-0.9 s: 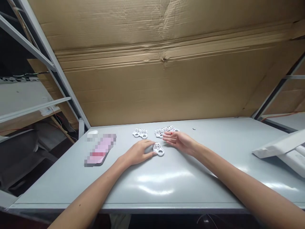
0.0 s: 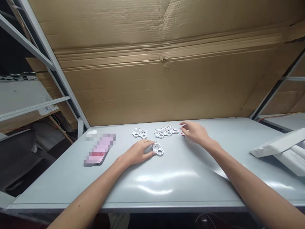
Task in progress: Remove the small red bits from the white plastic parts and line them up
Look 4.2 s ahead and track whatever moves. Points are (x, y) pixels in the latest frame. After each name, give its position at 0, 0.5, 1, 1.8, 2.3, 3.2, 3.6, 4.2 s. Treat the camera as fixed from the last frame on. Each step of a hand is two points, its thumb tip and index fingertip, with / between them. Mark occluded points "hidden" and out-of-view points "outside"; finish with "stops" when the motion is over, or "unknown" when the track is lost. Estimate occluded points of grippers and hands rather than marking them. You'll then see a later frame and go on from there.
white plastic part with ring: (158, 149) (160, 150) (152, 142) (150, 133) stops
white plastic part with ring: (159, 133) (159, 133) (159, 133) (159, 133) (160, 140) (157, 150) stops
left hand: (156, 153)/(158, 144) (161, 159)/(163, 154) (156, 155)/(157, 151) (155, 153)/(155, 139) (155, 153)/(157, 152) (157, 155)/(157, 148) stops
right hand: (181, 129)/(178, 128) (180, 132)/(177, 134) (161, 155)/(156, 152) (159, 151)/(156, 140) (161, 147)/(158, 144) (160, 150)/(156, 150) (161, 145)/(156, 147) (166, 137)/(165, 132)

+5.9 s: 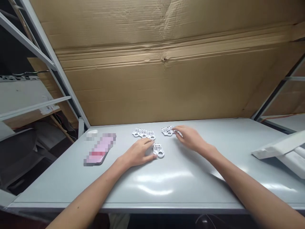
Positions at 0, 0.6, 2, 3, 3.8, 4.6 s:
white plastic part with ring: (159, 151) (158, 144) (159, 135) stops
white plastic part with ring: (167, 132) (167, 132) (167, 132) (170, 143) (157, 147) (158, 148)
left hand: (157, 156)/(157, 144) (154, 151)/(153, 139) (154, 152)/(156, 144) (154, 152)/(155, 151) (159, 155)/(158, 146) (156, 152)/(157, 146)
right hand: (176, 135)/(171, 136) (160, 148)/(156, 145) (166, 143)/(165, 143) (169, 145)/(169, 146) (161, 147)/(161, 152) (168, 133)/(167, 131)

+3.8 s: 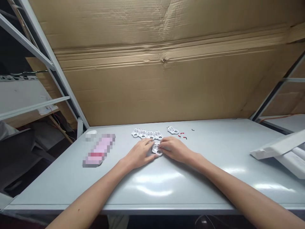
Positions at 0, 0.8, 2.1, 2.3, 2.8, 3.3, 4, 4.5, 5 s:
white plastic part with ring: (157, 148) (158, 149) (158, 150) (159, 149) (164, 142) (166, 134) (164, 132) (161, 133) (161, 133)
small red bit: hidden (168, 133) (179, 132) hidden hidden hidden hidden hidden hidden
left hand: (159, 156)/(158, 147) (156, 153)/(157, 146) (155, 153)/(157, 146) (156, 153)/(155, 144) (152, 154)/(150, 141) (153, 152)/(150, 140) (147, 144)/(144, 136) (147, 144)/(144, 136) (150, 148)/(149, 139)
right hand: (160, 148)/(160, 153) (167, 134)/(166, 132) (178, 133)/(174, 133) (167, 140)/(162, 135) (164, 147)/(157, 140) (167, 139)/(160, 136) (158, 148)/(156, 139) (160, 140)/(159, 133) (168, 138)/(168, 140)

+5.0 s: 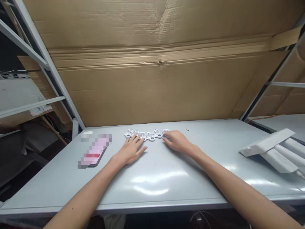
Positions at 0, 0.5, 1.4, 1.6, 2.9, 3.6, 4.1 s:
white plastic part with ring: (165, 133) (167, 132) (153, 150) stops
small red bit: hidden hidden hidden (154, 147) (159, 134) (169, 129) (177, 130)
left hand: (146, 148)/(145, 139) (146, 148)/(145, 139) (151, 154)/(153, 147) stops
right hand: (164, 138)/(164, 140) (166, 135)/(164, 130) (156, 148)/(155, 149) (156, 148)/(154, 151) (162, 136)/(158, 133) (171, 132)/(167, 128) (182, 134)/(176, 129)

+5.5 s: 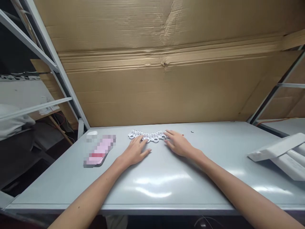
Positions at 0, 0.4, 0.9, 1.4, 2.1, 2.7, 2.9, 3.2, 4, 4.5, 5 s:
left hand: (150, 150)/(148, 142) (150, 150)/(149, 141) (150, 150)/(149, 141) (149, 149)/(148, 140) (145, 145)/(140, 137) (144, 144)/(140, 137) (144, 143)/(142, 139) (146, 145)/(144, 138) (147, 143)/(146, 138) (145, 144)/(141, 137) (144, 144)/(141, 139)
right hand: (165, 140)/(163, 134) (159, 145)/(158, 136) (161, 146)/(159, 137) (162, 143)/(161, 137) (164, 141)/(162, 137) (165, 142)/(163, 140) (162, 145)/(161, 140) (158, 150)/(156, 140) (158, 148)/(156, 140) (161, 145)/(160, 138) (161, 144)/(161, 135)

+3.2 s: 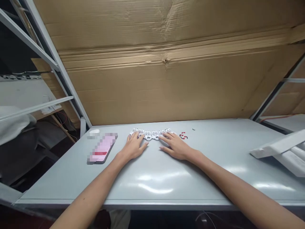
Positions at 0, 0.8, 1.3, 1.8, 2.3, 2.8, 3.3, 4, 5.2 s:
white plastic part with ring: (133, 132) (133, 132) (133, 132) (133, 132) (133, 132) (132, 132) (133, 133) (134, 135) (158, 151)
left hand: (148, 142)/(145, 136) (148, 140)/(148, 136) (146, 141)/(142, 135) (146, 141)/(143, 137) (146, 141)/(143, 136) (148, 142)/(144, 136) (152, 146)/(151, 138) (134, 138)/(136, 133) (161, 160)/(164, 142)
right hand: (160, 148)/(158, 137) (160, 145)/(158, 137) (163, 142)/(161, 136) (162, 142)/(162, 133) (164, 140)/(163, 131) (165, 140)/(163, 133) (160, 149)/(158, 137) (161, 160)/(157, 150) (181, 133)/(178, 135)

